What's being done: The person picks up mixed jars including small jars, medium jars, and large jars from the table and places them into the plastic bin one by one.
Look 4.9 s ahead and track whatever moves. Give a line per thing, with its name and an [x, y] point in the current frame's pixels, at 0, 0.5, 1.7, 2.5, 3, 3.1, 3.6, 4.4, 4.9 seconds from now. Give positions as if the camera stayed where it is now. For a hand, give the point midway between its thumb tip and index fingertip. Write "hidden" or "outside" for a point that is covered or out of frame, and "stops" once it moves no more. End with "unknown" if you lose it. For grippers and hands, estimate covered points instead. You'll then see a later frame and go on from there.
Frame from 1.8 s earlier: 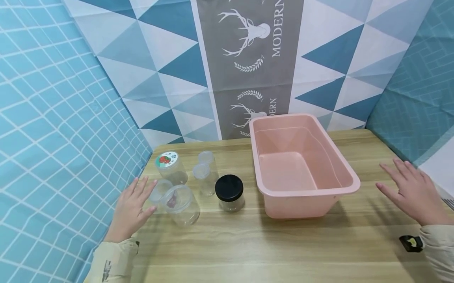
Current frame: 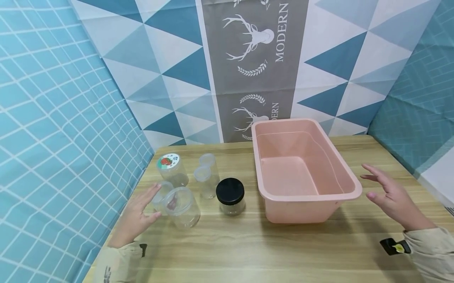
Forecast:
left hand: [158, 199] [161, 201] [169, 202] [171, 202] [175, 201] [175, 201] [174, 202] [179, 205] [180, 208]
right hand: [359, 177] [349, 181] [344, 186] stops

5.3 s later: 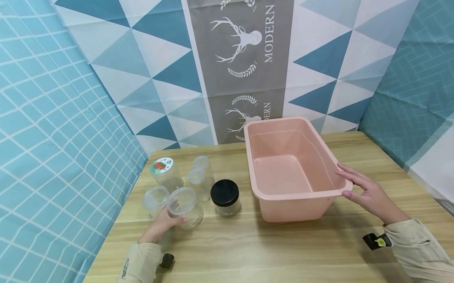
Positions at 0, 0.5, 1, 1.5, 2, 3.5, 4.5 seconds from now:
large clear jar with translucent lid: [186, 208] [187, 207] [187, 207] [187, 206] [181, 203] [174, 184] [177, 174]
left hand: [176, 211] [177, 210] [177, 208] [177, 208] [171, 205] [164, 182] [167, 172]

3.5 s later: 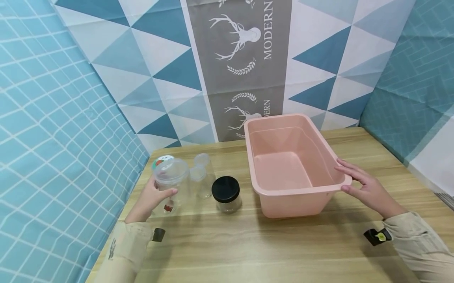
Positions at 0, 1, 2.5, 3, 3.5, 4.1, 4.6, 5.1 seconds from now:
large clear jar with translucent lid: [175, 182] [178, 172] [178, 174] [181, 169] [186, 167] [193, 164] [197, 160] [206, 154]
left hand: [166, 180] [168, 169] [169, 170] [174, 166] [178, 165] [186, 162] [189, 157] [199, 152]

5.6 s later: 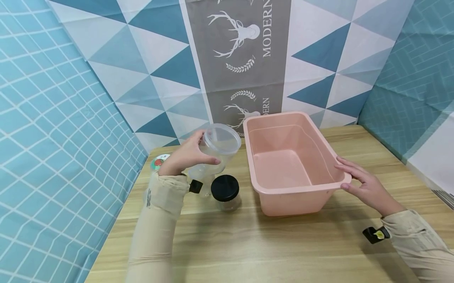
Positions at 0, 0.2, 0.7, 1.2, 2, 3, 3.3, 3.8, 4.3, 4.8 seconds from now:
large clear jar with translucent lid: [217, 148] [223, 146] [234, 140] [246, 137] [258, 136] [270, 135] [272, 137] [272, 138] [275, 137] [281, 137]
left hand: [212, 147] [218, 144] [230, 139] [241, 137] [256, 136] [264, 133] [269, 135] [272, 136] [275, 134] [281, 138]

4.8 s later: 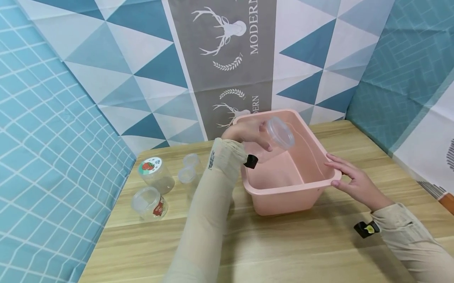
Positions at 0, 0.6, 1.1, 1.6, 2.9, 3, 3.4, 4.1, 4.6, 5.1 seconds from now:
large clear jar with translucent lid: [270, 138] [276, 143] [279, 141] [277, 165] stops
left hand: [271, 137] [273, 143] [278, 134] [274, 129] [223, 141] [219, 145] [210, 153] [209, 169] [214, 174] [214, 179]

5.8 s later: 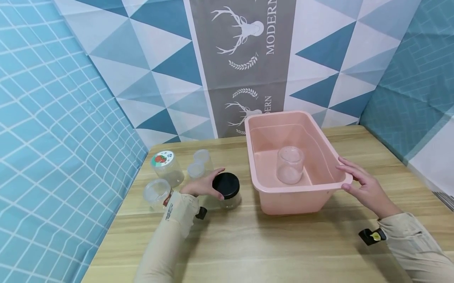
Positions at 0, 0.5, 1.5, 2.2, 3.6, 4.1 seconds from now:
clear jar with black lid: [227, 191] [226, 191] [228, 190] [231, 189] [225, 179] [222, 173]
left hand: [220, 183] [218, 188] [219, 185] [223, 187] [217, 171] [214, 166]

